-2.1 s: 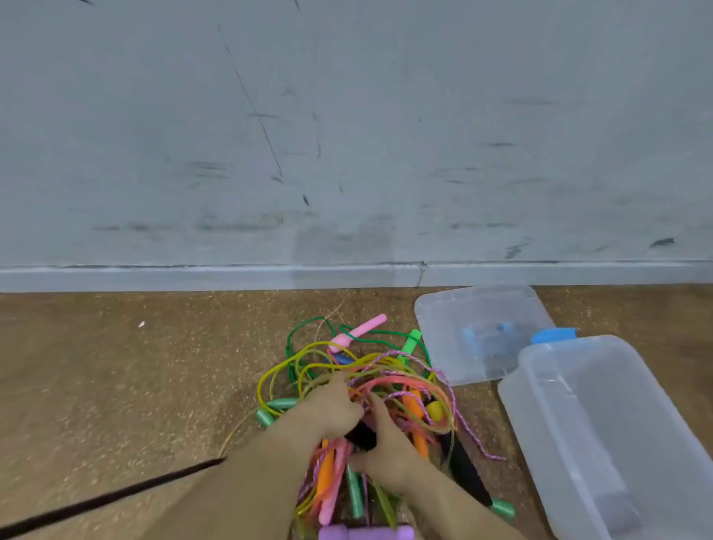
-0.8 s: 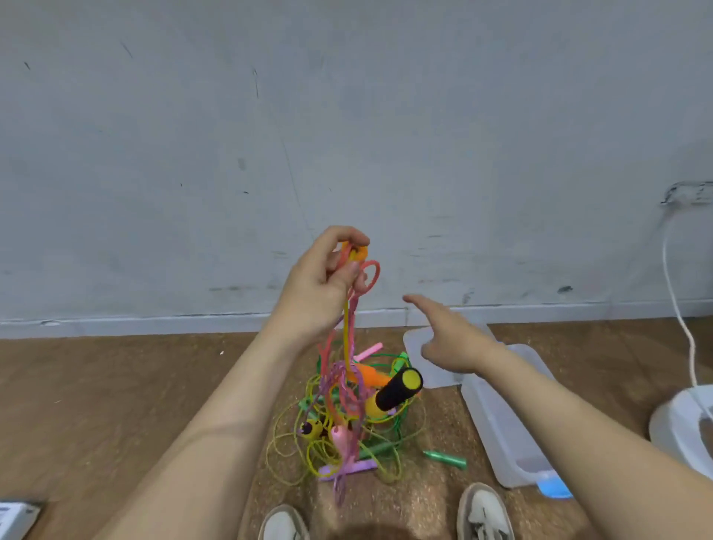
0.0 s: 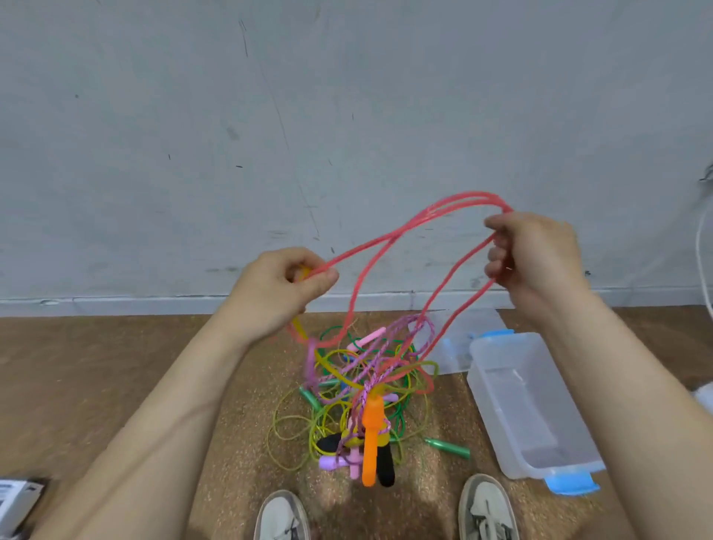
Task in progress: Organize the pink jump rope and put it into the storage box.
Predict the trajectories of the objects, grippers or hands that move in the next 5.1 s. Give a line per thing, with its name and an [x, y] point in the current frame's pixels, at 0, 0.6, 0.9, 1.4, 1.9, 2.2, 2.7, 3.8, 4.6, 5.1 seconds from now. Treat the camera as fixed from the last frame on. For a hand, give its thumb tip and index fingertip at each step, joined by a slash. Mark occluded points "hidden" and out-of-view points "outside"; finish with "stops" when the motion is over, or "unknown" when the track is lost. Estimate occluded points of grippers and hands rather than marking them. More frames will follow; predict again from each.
pink braided jump rope with black and yellow handles: [362, 412] [349, 469] [364, 447] [338, 375] [344, 371] [383, 347] [304, 299] [298, 284] [339, 312] [265, 297]
red jump rope with orange handles: [407, 301] [392, 356] [390, 318] [332, 283] [323, 350] [341, 422] [366, 443] [367, 460] [367, 502] [367, 502]
tangle of yellow and green jump ropes: [351, 406] [352, 416] [361, 433] [347, 410] [350, 425] [361, 432] stops
left hand: [342, 275]/[330, 274] [321, 367]/[327, 325] [401, 370]/[393, 371] [319, 238]/[336, 245] [273, 282]/[253, 284] [398, 363]/[386, 332] [308, 253]/[313, 254] [262, 161]/[273, 215] [363, 243]/[381, 273] [310, 272]/[312, 245]
right hand: [488, 225]/[495, 225] [407, 230]/[416, 249] [410, 180]/[400, 195] [342, 321]/[349, 325] [380, 244]/[375, 274] [395, 223]/[388, 239] [377, 311]/[398, 247] [350, 393]/[339, 411] [444, 222]/[426, 203] [414, 197]/[399, 194]

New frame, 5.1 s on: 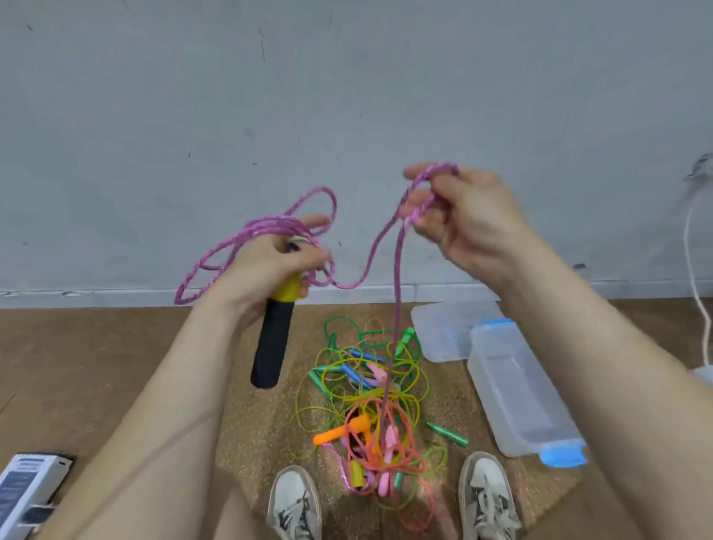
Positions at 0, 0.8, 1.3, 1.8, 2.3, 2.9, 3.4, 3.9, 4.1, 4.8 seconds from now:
pink braided jump rope with black and yellow handles: [290, 273] [395, 75] outside [334, 282] [364, 272] [461, 329] [390, 344] [372, 302] [375, 298] [378, 301]
red jump rope with orange handles: [377, 445] [389, 468] [354, 490] [387, 379] [411, 442] stops
tangle of yellow and green jump ropes: [368, 395] [368, 395] [348, 423] [376, 397] [381, 400] stops
left hand: [327, 253]/[328, 230] outside outside [361, 262]/[353, 279] [391, 273]/[383, 278] [354, 346]/[320, 373] [434, 304]/[420, 272] [369, 243]/[361, 223] [352, 243]/[341, 218] [337, 201]/[380, 221]
right hand: [418, 187]/[405, 184] [378, 384]/[365, 372] [323, 392]/[313, 372] [387, 255]/[413, 289] [416, 210]/[411, 247] [428, 270]/[447, 295] [408, 235]/[415, 266] [361, 295]/[352, 304] [372, 293]/[353, 304] [363, 316]/[325, 319]

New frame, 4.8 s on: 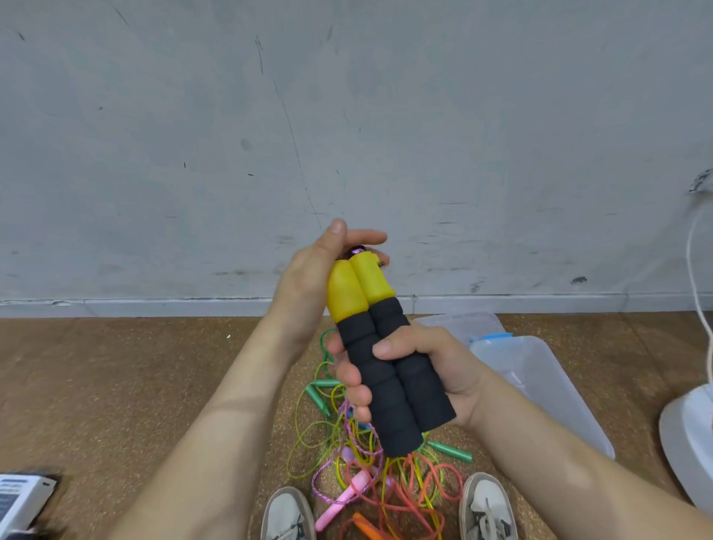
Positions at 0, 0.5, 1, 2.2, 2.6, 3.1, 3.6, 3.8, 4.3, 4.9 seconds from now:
pink braided jump rope with black and yellow handles: [379, 332] [367, 330] [400, 275] [417, 275] [417, 296] [389, 398] [380, 355] [382, 339] [407, 326] [387, 393]
left hand: [336, 224]/[381, 244] [326, 221]/[367, 245] [386, 307]/[371, 315] [350, 237]/[397, 268] [380, 294]/[370, 308] [395, 371]/[384, 365] [391, 316]/[392, 335] [374, 305]/[385, 317] [401, 342]/[390, 338] [393, 355]/[390, 375]
right hand: [363, 352]/[322, 351] [368, 373]/[317, 375] [412, 327]/[418, 323] [424, 319]/[385, 326] [412, 342]/[415, 339] [444, 406]/[431, 398] [416, 381]/[416, 381] [406, 382]/[427, 374] [447, 361]/[444, 356] [443, 399]/[430, 401]

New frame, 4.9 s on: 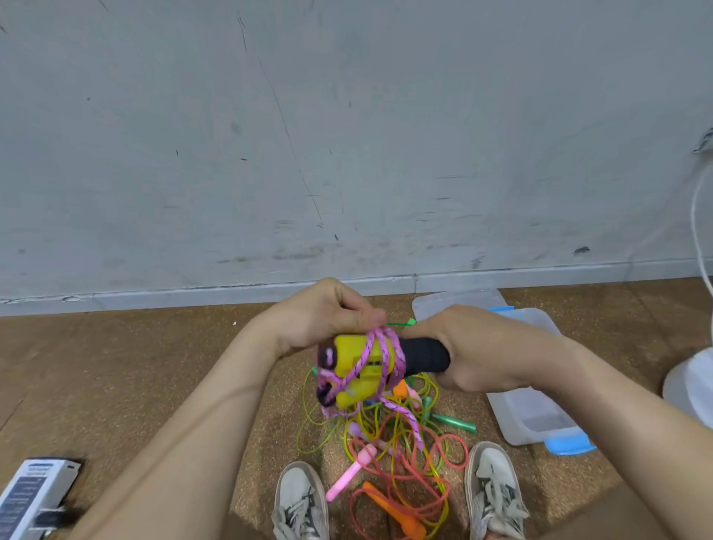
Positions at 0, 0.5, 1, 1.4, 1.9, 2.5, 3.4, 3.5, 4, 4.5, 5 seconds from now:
pink braided jump rope with black and yellow handles: [381, 361] [414, 276] [410, 348] [373, 381] [388, 336] [413, 267] [384, 336] [402, 288] [413, 276] [379, 375] [379, 338]
left hand: [385, 324]/[382, 343] [399, 315]/[390, 322] [414, 335]/[403, 328] [380, 367]/[379, 362] [348, 321]/[354, 320] [401, 321]/[402, 312] [377, 310]/[370, 343] [376, 311]/[363, 333] [400, 322]/[404, 316] [418, 353]/[404, 332] [351, 328]/[346, 330]
right hand: [437, 365]/[423, 367] [450, 315]/[462, 308] [430, 349]/[422, 339] [419, 356]/[396, 355] [425, 343]/[388, 317] [431, 312]/[460, 307] [425, 354]/[429, 350] [431, 334]/[453, 327] [438, 317]/[463, 318] [417, 369]/[418, 362] [398, 380]/[378, 314]

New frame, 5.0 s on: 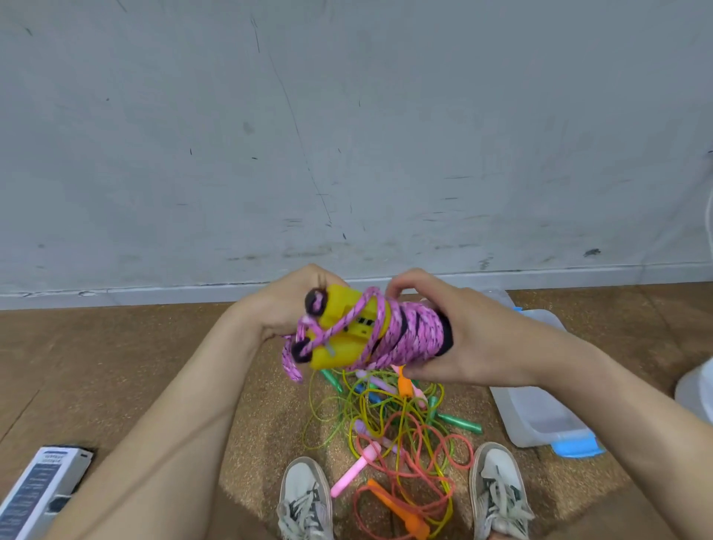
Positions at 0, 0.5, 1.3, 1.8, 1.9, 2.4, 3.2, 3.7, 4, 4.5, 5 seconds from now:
pink braided jump rope with black and yellow handles: [384, 331] [486, 216] [468, 226] [439, 232] [448, 237] [408, 325] [390, 283] [386, 291] [390, 360] [434, 279] [394, 327]
left hand: [358, 320]/[352, 322] [368, 294]/[346, 325] [301, 285]/[284, 307] [414, 256]/[424, 297] [411, 269]/[414, 292] [398, 321]/[391, 304] [368, 279]/[381, 280] [350, 256]/[360, 258] [331, 234]/[341, 240] [363, 311]/[360, 307] [351, 324]/[372, 325]
right hand: [402, 372]/[383, 307] [470, 221]/[455, 247] [450, 232]/[442, 264] [432, 229]/[412, 272] [432, 234]/[423, 273] [407, 356]/[424, 346] [392, 326]/[384, 277] [381, 354]/[369, 257] [412, 414]/[384, 336] [416, 309]/[426, 299] [420, 361]/[419, 309]

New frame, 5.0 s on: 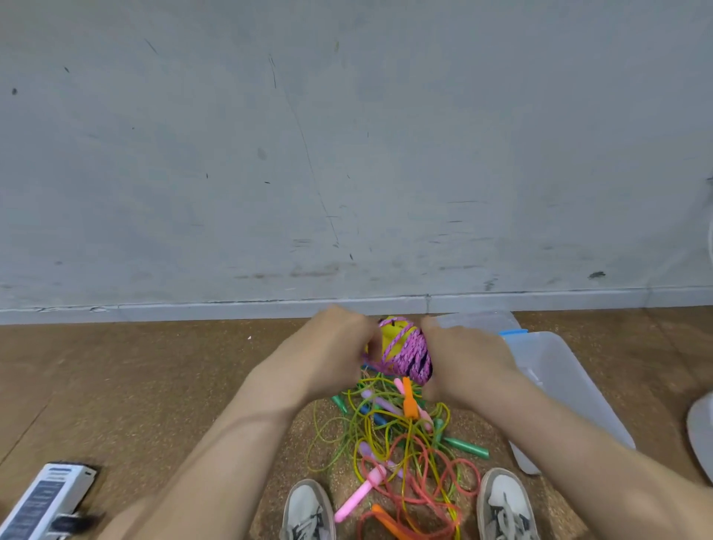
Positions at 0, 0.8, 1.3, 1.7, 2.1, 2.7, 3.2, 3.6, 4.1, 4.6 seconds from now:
pink braided jump rope with black and yellow handles: [401, 349] [374, 341] [416, 298] [420, 308] [415, 315] [402, 321] [409, 324] [417, 323] [409, 319] [411, 355]
left hand: [360, 345]/[380, 346] [361, 310]/[363, 297] [386, 306]/[387, 292] [383, 282]/[369, 259] [395, 292]/[391, 290] [372, 277]/[375, 274] [385, 304]/[378, 288] [388, 291]/[391, 293] [386, 311]/[380, 307] [384, 293]/[376, 293]
right hand: [427, 382]/[425, 331] [378, 380]/[378, 304] [394, 321]/[392, 302] [418, 318]/[382, 314] [407, 336]/[384, 322] [389, 344]/[395, 330] [409, 352]/[405, 344] [379, 331]/[381, 322] [381, 346]/[387, 308] [390, 313]/[373, 330]

